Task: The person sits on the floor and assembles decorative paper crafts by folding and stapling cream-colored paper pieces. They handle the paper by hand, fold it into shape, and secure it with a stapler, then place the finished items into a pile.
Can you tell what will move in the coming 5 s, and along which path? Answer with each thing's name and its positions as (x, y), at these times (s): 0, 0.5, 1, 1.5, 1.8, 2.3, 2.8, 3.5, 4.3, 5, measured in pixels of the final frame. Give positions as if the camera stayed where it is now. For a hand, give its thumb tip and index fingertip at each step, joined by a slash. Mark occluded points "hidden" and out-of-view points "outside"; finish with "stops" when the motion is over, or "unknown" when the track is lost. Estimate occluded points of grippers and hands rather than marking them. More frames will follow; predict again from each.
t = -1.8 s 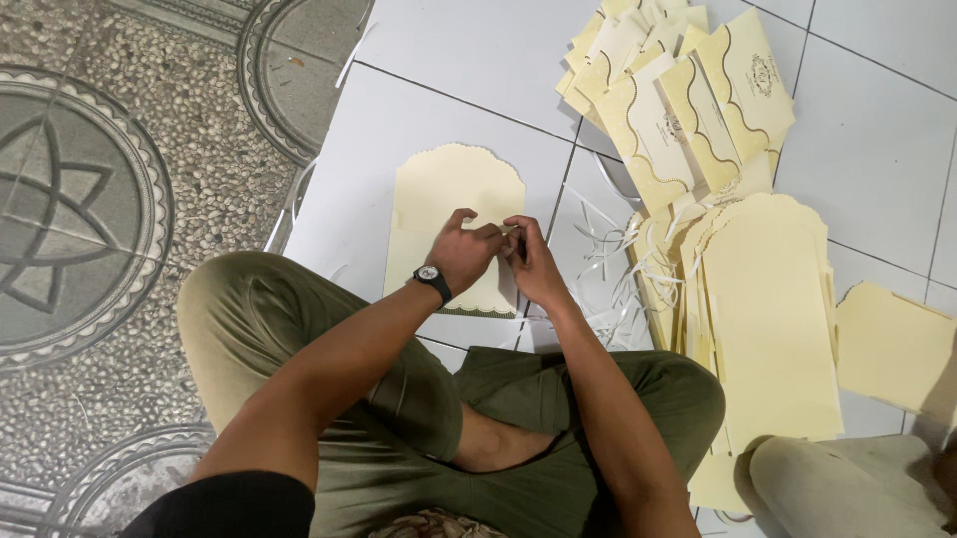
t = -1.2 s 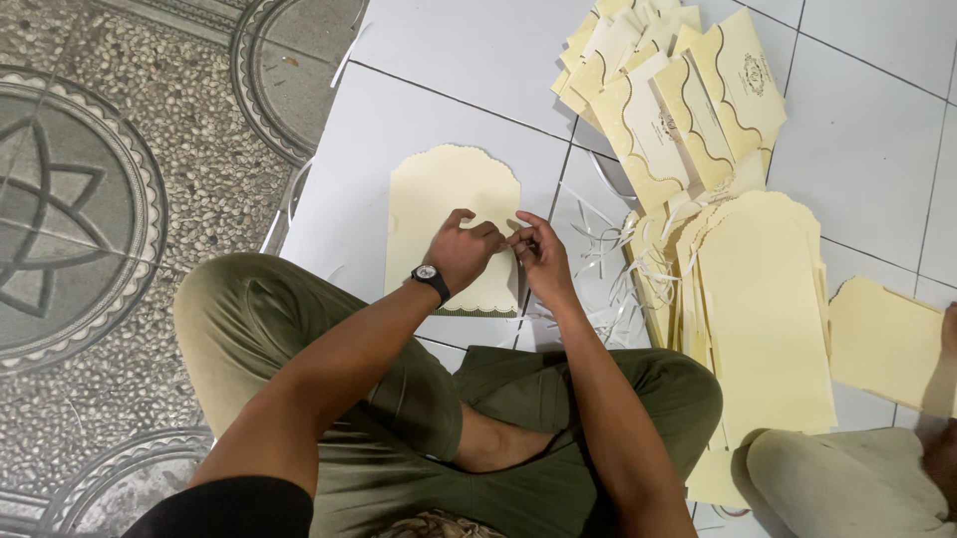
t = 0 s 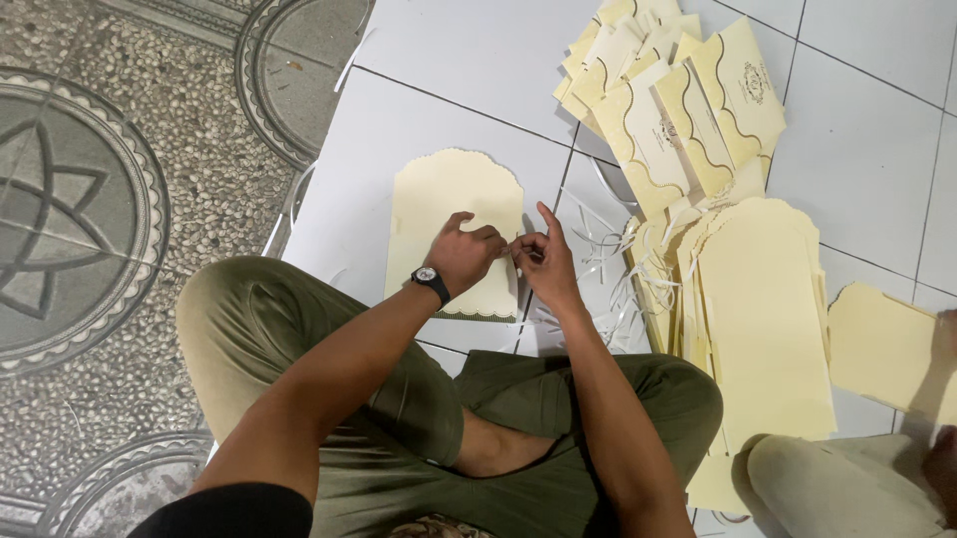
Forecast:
white tape backing strip: hidden hidden hidden (534, 307) (548, 303) (576, 296) hidden hidden hidden hidden
left hand: (501, 252)/(495, 248) (500, 251)/(496, 250) (500, 251)/(495, 248) (501, 253)/(498, 247) (490, 249)/(496, 243) (492, 253)/(497, 245) (489, 251)/(497, 247) (501, 338)/(503, 261) (492, 324)/(518, 298) (494, 328)/(515, 300)
right hand: (518, 252)/(540, 205) (516, 252)/(533, 204) (515, 259)/(525, 224) (553, 301)/(551, 300) (607, 313)/(614, 317) (566, 309)/(582, 284) (608, 313)/(602, 304) (511, 278)/(525, 261) (525, 256)/(517, 212) (520, 249)/(515, 208)

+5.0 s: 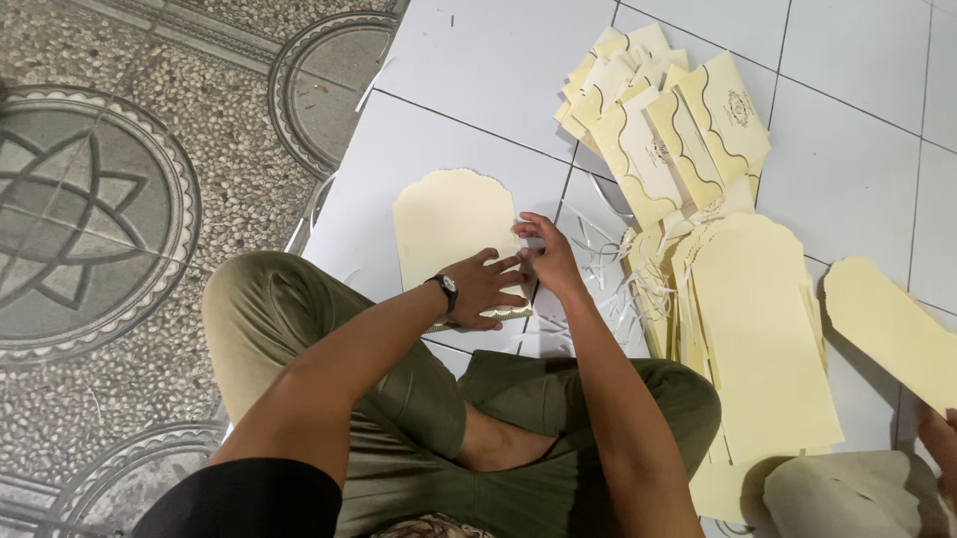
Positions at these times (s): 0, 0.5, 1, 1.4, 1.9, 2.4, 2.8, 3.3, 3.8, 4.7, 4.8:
cream scalloped envelope: (458, 244) (456, 248) (471, 246) (479, 257) (483, 283) (481, 285) (487, 299) (485, 300) (486, 301) (661, 144) (691, 116)
left hand: (500, 328)/(520, 303) (501, 326)/(522, 305) (486, 315)/(499, 289) (437, 223)/(448, 186) (434, 230)/(452, 229) (433, 233)/(447, 233) (434, 264)/(465, 246) (421, 282)/(454, 267) (442, 306)/(464, 266) (445, 257)/(433, 202) (443, 269)/(433, 214)
right hand: (524, 254)/(520, 216) (513, 247)/(515, 222) (517, 266)/(528, 251) (526, 266)/(533, 256) (537, 264)/(540, 257) (533, 260)/(527, 256) (541, 265)/(525, 258) (551, 289)/(523, 273) (526, 310)/(533, 266) (704, 201)/(704, 197) (743, 163)/(735, 159)

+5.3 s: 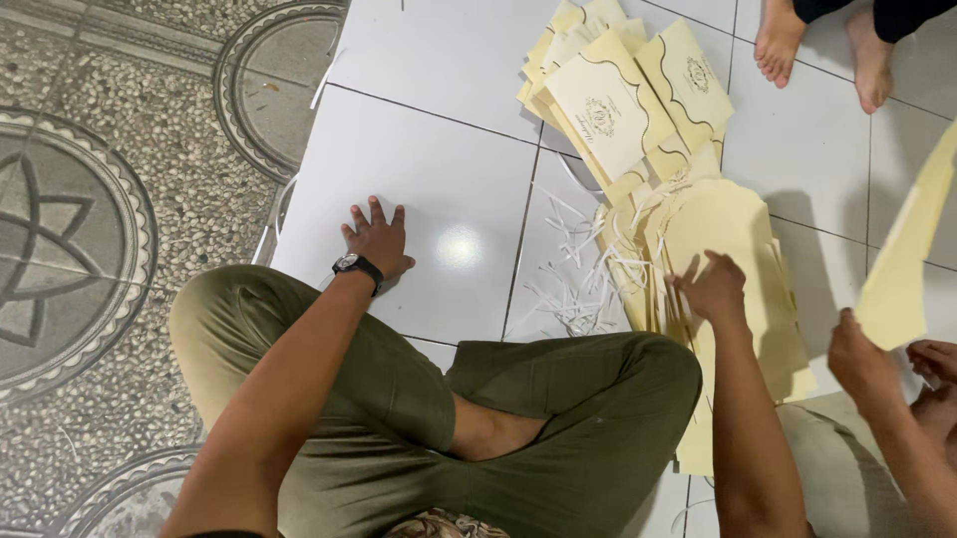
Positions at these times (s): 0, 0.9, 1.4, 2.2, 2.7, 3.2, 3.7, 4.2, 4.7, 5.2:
cream scalloped envelope: (731, 291) (680, 175) (453, 164) (451, 213) (449, 214) (456, 184) (455, 181) stops
left hand: (410, 263)/(397, 209) (420, 230)/(408, 207) (435, 219)/(444, 194) (376, 226)/(381, 203) (380, 261)/(404, 237) (407, 238)/(400, 230) (403, 240)/(398, 184) (406, 238)/(435, 199) (420, 249)/(426, 211) (408, 257)/(428, 201)
right hand: (670, 277)/(704, 253) (664, 210)/(668, 203) (460, 191)/(461, 171) (497, 267)/(493, 257) (505, 271)/(496, 251) (502, 246)/(512, 237) (500, 241)/(514, 223) (497, 245)/(510, 209) (491, 245)/(500, 213) (500, 256)/(501, 212)

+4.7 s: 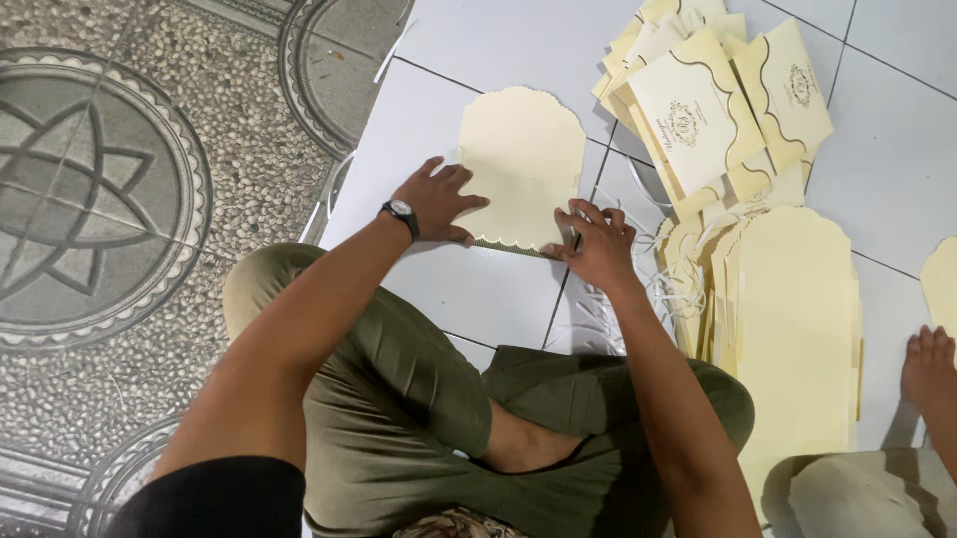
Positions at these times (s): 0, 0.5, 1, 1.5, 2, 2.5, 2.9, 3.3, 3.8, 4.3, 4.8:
cream scalloped envelope: (519, 172) (517, 174) (492, 183) (479, 210) (465, 236) (462, 241) stops
white tape backing strip: hidden hidden hidden hidden hidden hidden hidden hidden hidden (638, 250) (557, 251)
left hand: (472, 245)/(482, 204) (458, 253)/(486, 195) (469, 269)/(473, 231) (482, 272)/(488, 258) (506, 265)/(503, 258) (506, 263)/(510, 253) (505, 257)/(509, 253) (505, 263)/(508, 259) (507, 263)/(510, 260) (498, 257)/(500, 249) (500, 260)/(502, 253)
right hand: (546, 250)/(559, 215) (553, 262)/(561, 215) (507, 278)/(506, 254) (525, 280)/(514, 269) (526, 274)/(520, 260) (522, 260)/(520, 255) (520, 262)/(520, 255) (524, 266)/(521, 258) (524, 266)/(524, 264) (649, 255)/(645, 259) (549, 259)/(558, 230)

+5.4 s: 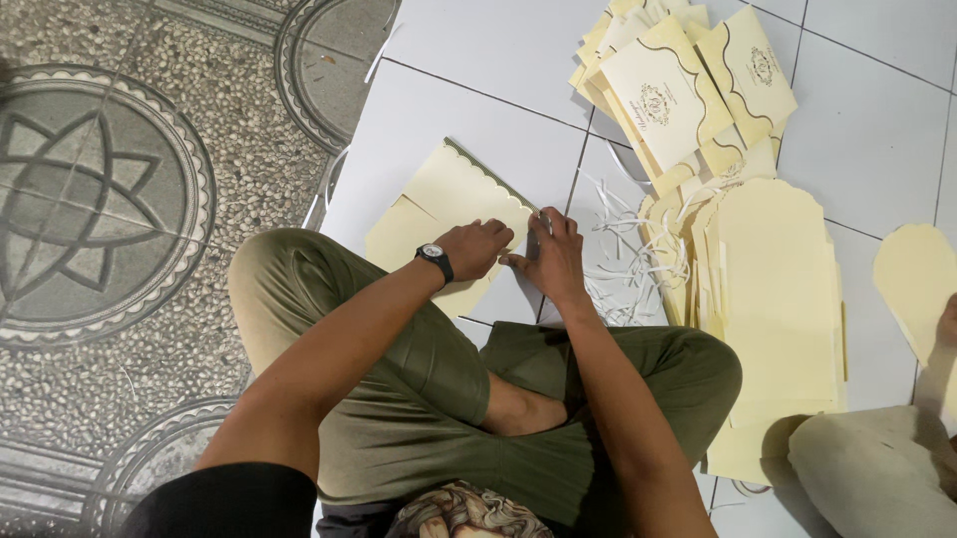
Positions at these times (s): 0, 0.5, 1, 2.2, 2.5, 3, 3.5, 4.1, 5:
cream scalloped envelope: (447, 223) (447, 220) (410, 221) (472, 199) stops
left hand: (492, 253)/(502, 242) (495, 262)/(493, 253) (488, 247)/(486, 190) (505, 232)/(516, 216) (506, 234)/(515, 214) (504, 229)/(514, 224) stops
right hand: (505, 263)/(530, 221) (509, 256)/(530, 220) (486, 294)/(494, 295) (518, 219)/(525, 202) (521, 225)/(526, 196) (515, 228)/(519, 202) (532, 234)/(524, 223) (532, 233)/(526, 227) (573, 250)/(573, 251)

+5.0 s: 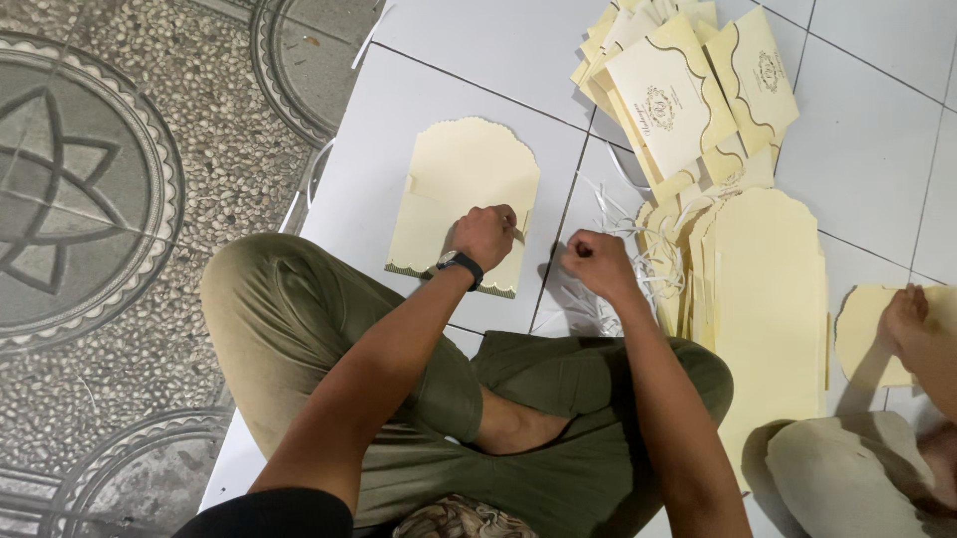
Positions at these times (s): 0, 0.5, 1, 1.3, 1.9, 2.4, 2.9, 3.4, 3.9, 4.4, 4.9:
cream scalloped envelope: (465, 203) (466, 205) (466, 201) (465, 201) (465, 204) (466, 202) (467, 202) (469, 204) (478, 207) (490, 214) (488, 212)
white tape backing strip: hidden (530, 231) (534, 264) (577, 321) hidden hidden hidden hidden hidden hidden hidden
left hand: (504, 230)/(509, 230) (499, 231)/(505, 232) (503, 228)/(506, 229) (502, 227)/(506, 227) (506, 229)/(509, 228) (512, 273)/(517, 236) (504, 289)/(518, 232) (395, 288)/(462, 231) (431, 283)/(467, 233) (442, 269)/(477, 236) (442, 270)/(479, 235)
right hand: (569, 256)/(569, 258) (543, 243)/(525, 220) (556, 277)/(545, 262) (610, 322)/(605, 329) (539, 253)/(527, 242) (514, 286)/(530, 226) (515, 294)/(533, 228) (514, 299)/(528, 230) (521, 210)/(560, 176) (524, 204)/(562, 179) (526, 193)/(546, 183)

